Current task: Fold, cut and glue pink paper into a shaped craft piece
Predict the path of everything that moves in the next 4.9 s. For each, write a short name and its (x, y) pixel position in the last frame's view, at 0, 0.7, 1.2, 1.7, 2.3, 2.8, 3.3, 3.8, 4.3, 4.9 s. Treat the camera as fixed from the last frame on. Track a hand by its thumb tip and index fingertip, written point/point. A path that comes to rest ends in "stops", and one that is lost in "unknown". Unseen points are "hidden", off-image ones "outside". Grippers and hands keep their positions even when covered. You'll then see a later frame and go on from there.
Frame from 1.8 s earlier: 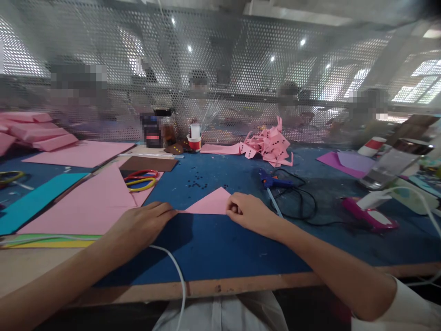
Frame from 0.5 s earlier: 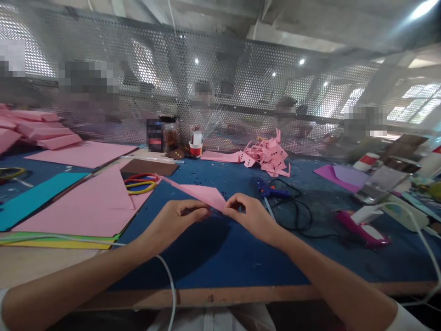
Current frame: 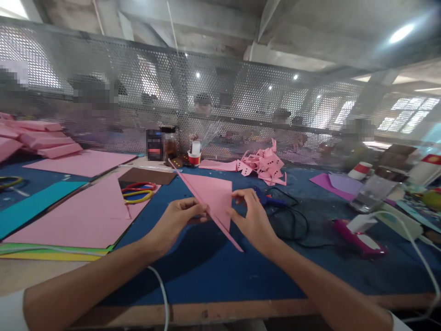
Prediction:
pink paper triangle with a folded edge: (216, 200) (224, 231) (231, 216) (219, 213) (214, 222) (215, 223) (214, 225) (214, 216) stops
blue hot glue gun: (267, 200) (267, 200) (267, 200) (267, 200) (263, 197) (276, 182) (236, 215) (225, 222) (220, 224) (220, 223)
left hand: (210, 206)/(209, 213) (222, 216)/(229, 212) (215, 212)/(214, 217) (202, 211)/(197, 213) (196, 223)/(190, 226) (194, 222)/(193, 221) (190, 223)/(193, 224) stops
right hand: (228, 208)/(231, 198) (232, 199)/(231, 205) (242, 189)/(240, 198) (266, 181)/(262, 179) (277, 202)/(269, 191) (274, 187)/(275, 179) (233, 218)/(236, 219) (220, 229)/(223, 228) stops

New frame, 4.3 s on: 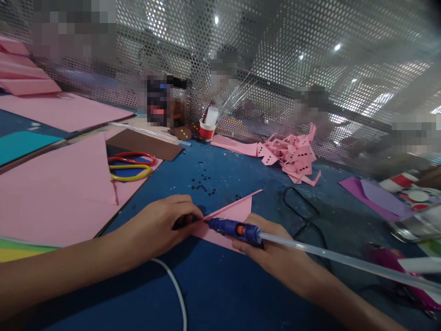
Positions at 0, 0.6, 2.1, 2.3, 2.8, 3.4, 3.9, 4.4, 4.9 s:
pink paper triangle with a folded edge: (229, 218) (229, 217) (228, 229) stops
blue hot glue gun: (238, 231) (238, 230) (261, 217) (263, 214) (271, 210) (300, 197) (305, 204) (299, 203) (290, 198)
right hand: (237, 240)/(241, 241) (237, 240)/(243, 241) (258, 227)/(264, 231) (261, 224)/(267, 226) (268, 219)/(271, 220) (287, 205)/(285, 207) (306, 211)/(309, 203) (304, 216)/(304, 205) (294, 210)/(292, 198)

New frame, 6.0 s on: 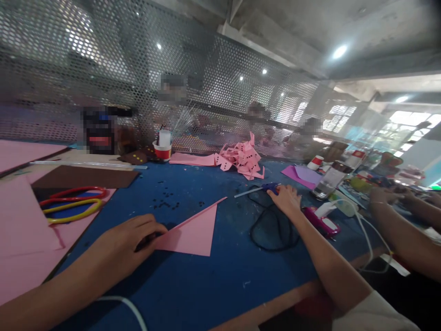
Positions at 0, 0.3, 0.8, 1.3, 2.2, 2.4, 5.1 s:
left hand: (163, 237)/(167, 235) (160, 238)/(167, 237) (159, 236)/(169, 238) (156, 240)/(172, 235) (161, 234)/(173, 237) (162, 233)/(173, 237) (165, 230)/(188, 226)
right hand: (270, 189)/(276, 188) (232, 195)/(229, 195) (209, 216)/(208, 217) (214, 218)/(210, 220) (201, 216)/(205, 216) (202, 215)/(205, 216) (205, 216)/(203, 215)

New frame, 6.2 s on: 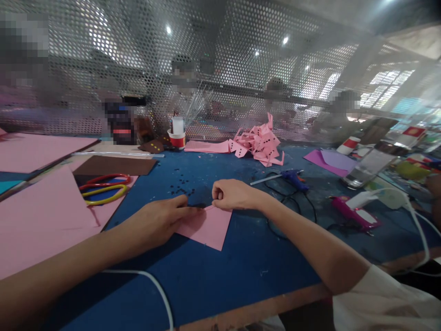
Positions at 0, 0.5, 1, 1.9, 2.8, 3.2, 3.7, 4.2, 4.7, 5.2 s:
left hand: (180, 214)/(201, 212) (180, 215)/(200, 215) (177, 216)/(192, 220) (170, 220)/(175, 228) (187, 213)/(198, 215) (187, 215)/(197, 216) (181, 214)/(195, 218) (175, 216)/(189, 220) (170, 216)/(181, 224) (167, 218)/(174, 228)
right hand: (217, 203)/(217, 201) (229, 199)/(222, 199) (230, 198)/(221, 199) (229, 199)/(223, 199) (208, 206)/(220, 198) (208, 206)/(220, 198) (221, 203)/(221, 198) (230, 198)/(222, 198) (232, 197)/(223, 198) (235, 197)/(223, 197)

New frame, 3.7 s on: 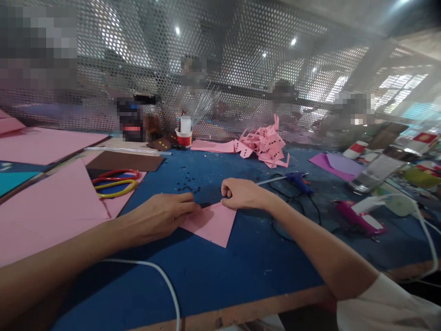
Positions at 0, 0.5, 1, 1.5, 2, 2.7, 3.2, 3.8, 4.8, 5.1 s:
pink paper triangle with a folded edge: (214, 222) (213, 222) (213, 221) (214, 221) (214, 221) (213, 222) (207, 217) (202, 222) (207, 225) (206, 222)
left hand: (187, 211)/(200, 215) (181, 211)/(194, 217) (176, 211)/(187, 220) (174, 213)/(179, 223) (171, 214)/(174, 225) (179, 212)/(187, 210) (181, 202)/(185, 201) (179, 204)/(182, 206) (195, 236)/(200, 239) (197, 232)/(201, 236)
right hand: (226, 201)/(226, 197) (235, 197)/(226, 197) (237, 196)/(227, 196) (239, 196)/(228, 196) (239, 197)/(228, 195) (232, 199)/(230, 201) (230, 196)/(228, 197) (213, 255)/(215, 229) (205, 256)/(214, 233) (205, 244)/(216, 232)

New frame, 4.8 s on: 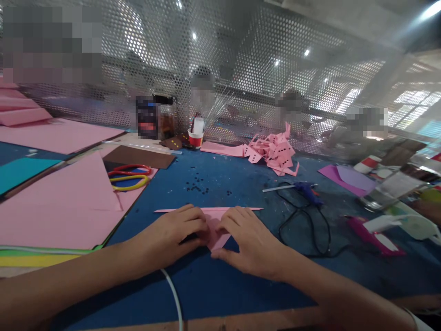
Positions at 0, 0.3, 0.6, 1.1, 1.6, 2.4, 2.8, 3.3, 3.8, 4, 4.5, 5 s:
left hand: (202, 237)/(207, 240) (205, 232)/(209, 237) (204, 231)/(205, 235) (201, 245)/(216, 239) (202, 247)/(215, 239) (204, 249)/(215, 233) (204, 249)/(215, 232) (205, 248)/(215, 232) (204, 248)/(214, 233) (204, 247)/(214, 234) stops
right hand: (212, 258)/(221, 235) (212, 246)/(223, 235) (220, 236)/(227, 234) (220, 227)/(228, 232) (222, 234)/(221, 229) (222, 233)/(221, 229) (222, 233)/(221, 229) (223, 232)/(221, 230) (222, 232)/(222, 230) (222, 233)/(223, 231) (219, 242)/(217, 240) (220, 243)/(217, 240)

